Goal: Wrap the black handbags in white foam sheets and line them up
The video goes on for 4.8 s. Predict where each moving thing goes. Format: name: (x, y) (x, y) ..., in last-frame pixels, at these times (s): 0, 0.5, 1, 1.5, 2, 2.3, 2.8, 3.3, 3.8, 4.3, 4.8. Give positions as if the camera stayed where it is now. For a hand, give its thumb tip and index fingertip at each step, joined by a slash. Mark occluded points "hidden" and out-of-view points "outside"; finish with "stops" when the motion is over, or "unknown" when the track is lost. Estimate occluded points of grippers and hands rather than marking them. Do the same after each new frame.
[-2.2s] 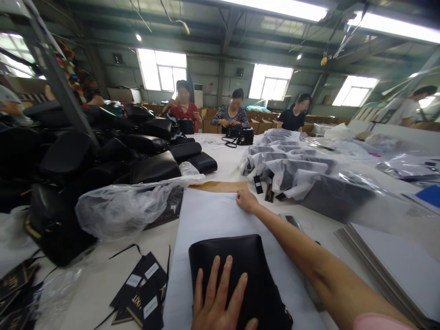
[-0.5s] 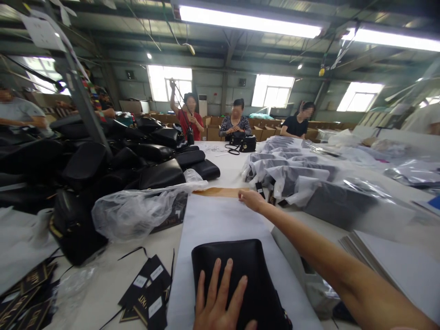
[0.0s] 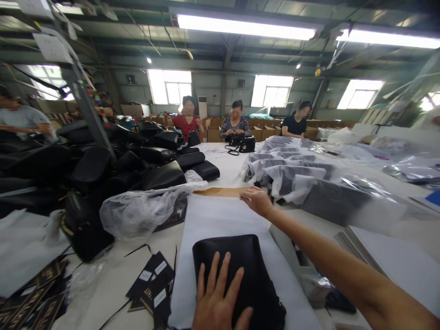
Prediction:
white foam sheet: (225, 227) (237, 236) (239, 272) (236, 274) outside outside outside outside outside outside outside
left hand: (239, 299)/(242, 270) (212, 235)/(223, 218) (211, 297)/(216, 296) (233, 314)/(234, 288) outside/(248, 299) outside/(249, 299) unknown
right hand: (241, 198)/(240, 200) (269, 239)/(260, 240) (278, 274)/(258, 265) (281, 289)/(263, 283) outside outside outside outside outside outside outside

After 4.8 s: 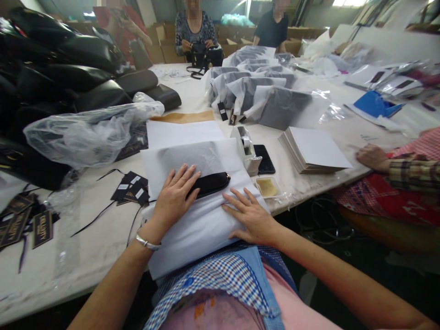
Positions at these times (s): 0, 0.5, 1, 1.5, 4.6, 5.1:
white foam sheet: (203, 209) (201, 208) (195, 187) (193, 172) hidden hidden
left hand: (198, 190)/(201, 174) (198, 190)/(200, 174) (195, 173)/(199, 170) (185, 174)/(191, 170) unknown
right hand: (229, 237)/(223, 208) (230, 224)/(229, 226) (214, 177)/(213, 179) (203, 176)/(199, 157) (261, 149)/(261, 149) (251, 145)/(251, 152)

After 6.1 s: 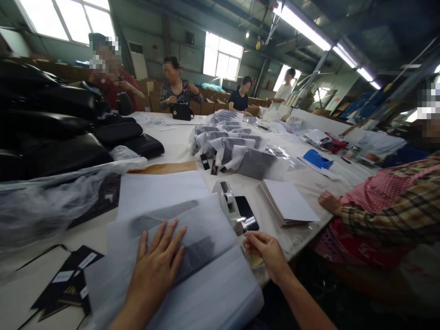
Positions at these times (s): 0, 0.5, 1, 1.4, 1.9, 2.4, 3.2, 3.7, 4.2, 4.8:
white foam sheet: (172, 240) (173, 240) (166, 239) (168, 235) (164, 238) (165, 245) (159, 241) (146, 248) (147, 243) (163, 239)
piece of clear tape: (242, 225) (249, 224) (192, 209) (185, 205) (189, 210) stops
piece of clear tape: hidden hidden hidden hidden hidden (240, 216) (243, 223) (150, 228) (148, 219) hidden
left hand: (180, 248)/(185, 228) (180, 247)/(185, 227) (178, 247)/(186, 227) (178, 247)/(186, 227) (179, 247)/(185, 227) (179, 247)/(185, 228) (166, 240)/(173, 217) (144, 231)/(144, 205) (141, 232)/(140, 203) (174, 216)/(174, 198)
right hand: (248, 233)/(244, 234) (262, 224)/(253, 225) (195, 219)/(201, 217) (189, 215)/(190, 203) (233, 200)/(233, 195) (244, 214)/(242, 213) (250, 227)/(246, 227) (157, 233)/(163, 229) (151, 230)/(157, 209) (187, 272)/(179, 239)

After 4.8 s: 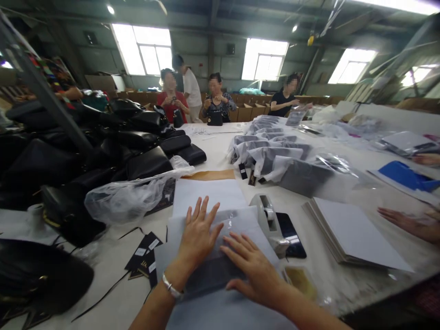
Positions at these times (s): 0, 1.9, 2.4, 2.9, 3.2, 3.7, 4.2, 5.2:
white foam sheet: (217, 249) (287, 182) stops
black handbag: (40, 278) (40, 278) (40, 278) outside (98, 270) (215, 253) (219, 244) (219, 235)
left hand: (218, 225)/(218, 208) (242, 193)/(236, 175) outside outside outside/(57, 320) (118, 300)/(151, 256) (176, 260)/(163, 243) (225, 255)/(222, 230)

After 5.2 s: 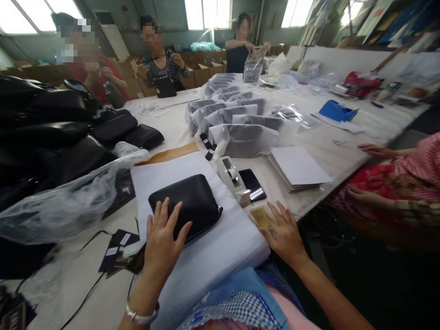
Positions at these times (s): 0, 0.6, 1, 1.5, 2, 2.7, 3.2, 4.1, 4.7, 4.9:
white foam sheet: (203, 240) (203, 240) (203, 240) (177, 178) (174, 180) (176, 180) (176, 180) (180, 181) stops
left hand: (190, 222)/(182, 203) (193, 215)/(188, 196) (189, 217)/(186, 195) (189, 216)/(186, 197) (191, 214)/(188, 198) (195, 214)/(188, 199) (192, 214)/(188, 198) (189, 216)/(186, 197) stops
right hand: (261, 227)/(260, 214) (218, 178)/(219, 180) (181, 163)/(184, 155) (183, 160)/(183, 160) (181, 163)/(180, 164) (179, 159)/(178, 160) (181, 161)/(179, 156) (186, 167)/(185, 168) (184, 164)/(184, 162) (193, 158)/(191, 158)

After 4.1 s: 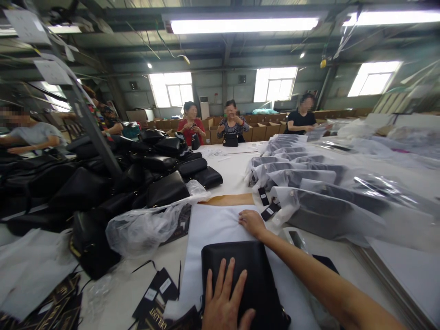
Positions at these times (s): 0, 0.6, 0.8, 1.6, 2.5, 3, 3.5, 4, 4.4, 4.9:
white foam sheet: (228, 234) (229, 234) (230, 234) (230, 234) (230, 234) (230, 236) (228, 234) (238, 237) (237, 258) (235, 265)
left hand: (240, 301)/(245, 272) (241, 301)/(246, 271) (242, 300)/(246, 271) (250, 307)/(247, 273) (242, 302)/(246, 271) (243, 303)/(245, 271) (241, 302)/(244, 269) (226, 246)/(228, 250) (230, 287)/(232, 289) (237, 322)/(245, 295)
right hand: (241, 222)/(239, 222) (241, 219)/(240, 215) (256, 219)/(253, 218) outside (245, 217)/(244, 217) (240, 215)/(239, 217) (244, 212)/(243, 213) (269, 254)/(261, 235) (271, 277)/(254, 272) (286, 318)/(269, 308)

